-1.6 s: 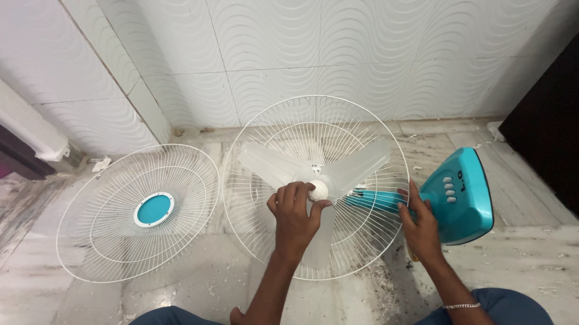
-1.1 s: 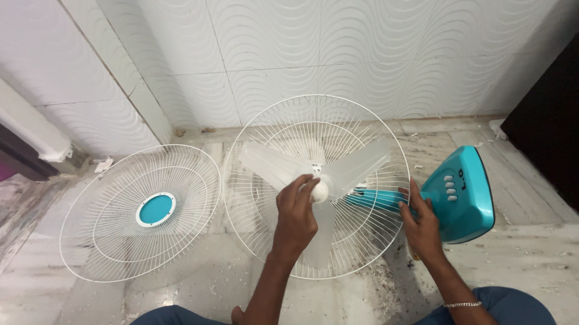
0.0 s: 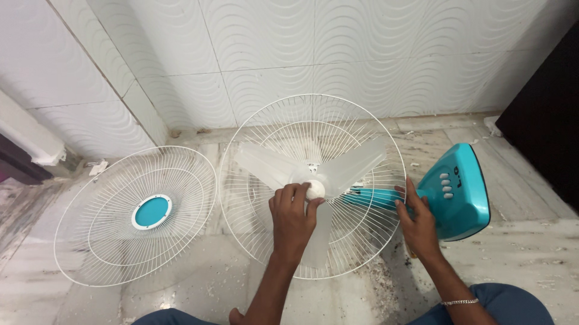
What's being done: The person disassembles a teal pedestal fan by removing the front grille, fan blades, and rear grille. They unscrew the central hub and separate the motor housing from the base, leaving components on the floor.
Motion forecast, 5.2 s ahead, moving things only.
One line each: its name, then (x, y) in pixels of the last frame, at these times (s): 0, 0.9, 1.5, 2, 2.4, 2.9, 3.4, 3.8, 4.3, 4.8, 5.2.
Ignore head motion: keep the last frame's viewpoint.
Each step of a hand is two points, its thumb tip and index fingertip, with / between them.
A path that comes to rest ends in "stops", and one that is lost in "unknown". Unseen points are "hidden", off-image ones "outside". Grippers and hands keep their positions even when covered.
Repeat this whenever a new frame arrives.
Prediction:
white round blade cap: (315, 190) (309, 182) (305, 192) (293, 196) (266, 186) (163, 198) (143, 205) (149, 202) (152, 203) (149, 210) (149, 210)
left hand: (323, 200)/(310, 183) (311, 193)/(292, 168) (304, 204)/(297, 187) (293, 203)/(286, 192) (276, 200)/(262, 182) (172, 203)/(152, 189) (151, 208)/(129, 195) (156, 207)/(139, 193) (158, 201)/(133, 190) (197, 169)/(167, 152) (272, 185)/(230, 148)
right hand: (397, 204)/(407, 177) (395, 205)/(405, 181) (333, 204)/(328, 187) (310, 197)/(305, 189) (295, 191)/(289, 185) (261, 199)/(263, 173) (261, 198)/(258, 179) (259, 199)/(255, 184) (260, 197)/(256, 184) (261, 199)/(260, 177) (291, 196)/(287, 168)

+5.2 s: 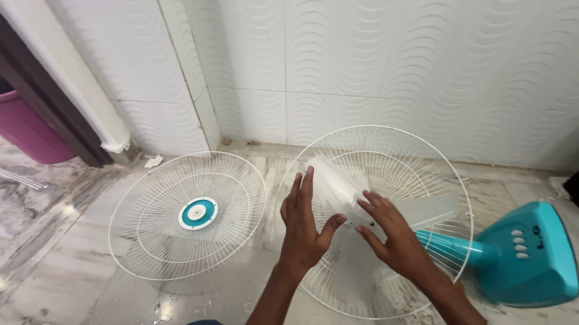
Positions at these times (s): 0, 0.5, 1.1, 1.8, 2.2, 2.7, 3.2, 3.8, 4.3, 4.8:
translucent three-blade fan rotor: (360, 219) (367, 222) (366, 222) (367, 222) (367, 223) (367, 224) (369, 224) (372, 222) stops
left hand: (347, 217)/(310, 173) (384, 252)/(367, 209) (379, 253)/(356, 210) (359, 238)/(344, 223) (344, 232)/(348, 239) (343, 230)/(345, 237) (357, 225)/(350, 213) (378, 229)/(362, 212) (378, 230)/(364, 215) (380, 230)/(363, 218)
right hand: (358, 231)/(359, 201) (456, 247)/(469, 220) (472, 262)/(480, 244) (466, 266)/(473, 252) (470, 267)/(472, 263) (434, 246)/(443, 224) (383, 232)/(395, 203) (382, 228)/(394, 220) (384, 231)/(393, 224) (387, 232)/(392, 222)

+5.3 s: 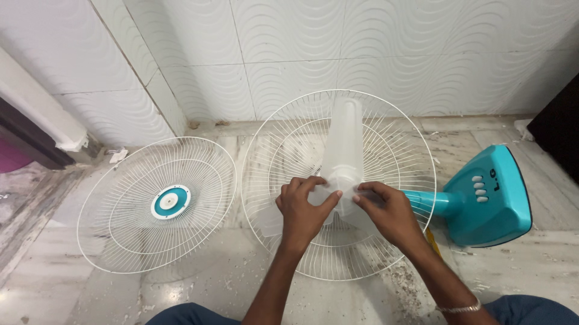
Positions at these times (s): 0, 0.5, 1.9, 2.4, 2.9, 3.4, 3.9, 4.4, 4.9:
translucent three-blade fan rotor: (344, 188) (348, 184) (349, 155) (330, 146) (281, 138) (180, 149) (118, 172) (124, 200) (129, 211)
left hand: (342, 195)/(327, 184) (344, 195)/(328, 187) (335, 203)/(302, 162) (325, 195)/(287, 160) (285, 187)/(240, 158) (208, 191)/(158, 184) (161, 207)/(125, 208) (166, 214)/(129, 230) (165, 221)/(119, 238)
right hand: (354, 198)/(357, 188) (385, 196)/(385, 186) (431, 195)/(452, 171) (416, 204)/(436, 179) (411, 213)/(427, 183) (418, 209)/(430, 186) stops

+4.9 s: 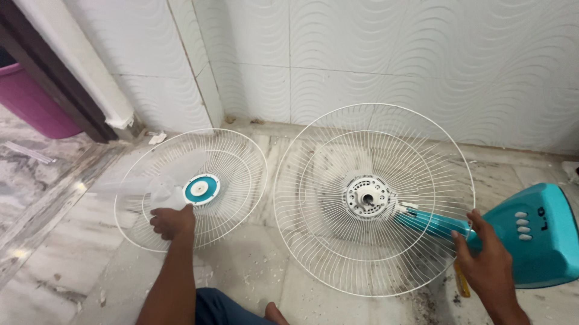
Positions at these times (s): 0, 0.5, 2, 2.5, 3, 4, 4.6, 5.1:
translucent three-blade fan rotor: (163, 190) (159, 191) (179, 184) stops
front wire grille with teal center: (201, 190) (201, 190) (208, 181) (213, 181) stops
left hand: (192, 206)/(149, 215) (189, 201)/(143, 202) (164, 226)/(138, 227) (169, 224)/(142, 226) (171, 223)/(141, 228) (291, 188)/(272, 171) (292, 196)/(280, 182) (291, 218)/(283, 181)
right hand: (454, 236)/(472, 212) (452, 234)/(471, 212) (453, 242)/(472, 214) (453, 241)/(475, 214) (449, 241)/(474, 214) (518, 246)/(529, 231) (534, 245)/outside (542, 238)/outside

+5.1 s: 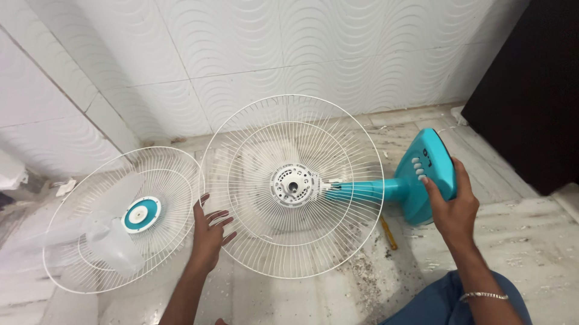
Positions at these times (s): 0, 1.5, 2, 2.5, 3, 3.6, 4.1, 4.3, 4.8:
left hand: (222, 230)/(207, 196) (222, 230)/(207, 200) (220, 229)/(203, 204) (218, 216)/(190, 198) (250, 217)/(234, 189) (220, 225)/(197, 193) (219, 232)/(193, 196) stops
right hand: (424, 180)/(452, 158) (418, 191)/(441, 178) (415, 195)/(451, 170) (386, 208)/(387, 190) (338, 213)/(338, 195) (284, 190)/(295, 173) (285, 192)/(292, 172) (291, 196)/(293, 177) (297, 192)/(287, 175)

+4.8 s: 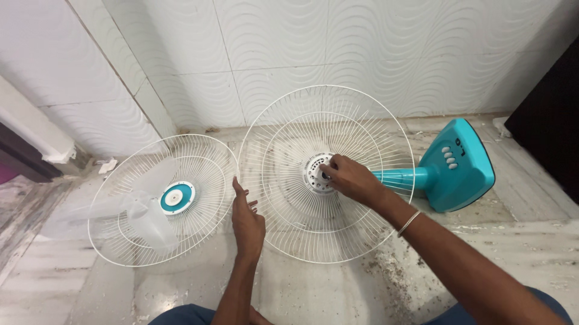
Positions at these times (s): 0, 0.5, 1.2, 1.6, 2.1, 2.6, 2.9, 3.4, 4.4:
left hand: (253, 216)/(232, 178) (252, 217)/(231, 178) (247, 210)/(232, 178) (248, 209)/(235, 178) (247, 210)/(233, 176) stops
right hand: (330, 185)/(322, 168) (331, 181)/(318, 165) (314, 186)/(334, 166) (315, 184)/(327, 166) (327, 189)/(319, 170) (347, 197)/(345, 167) (398, 181)/(408, 156) (416, 187)/(429, 163) (406, 203)/(408, 189)

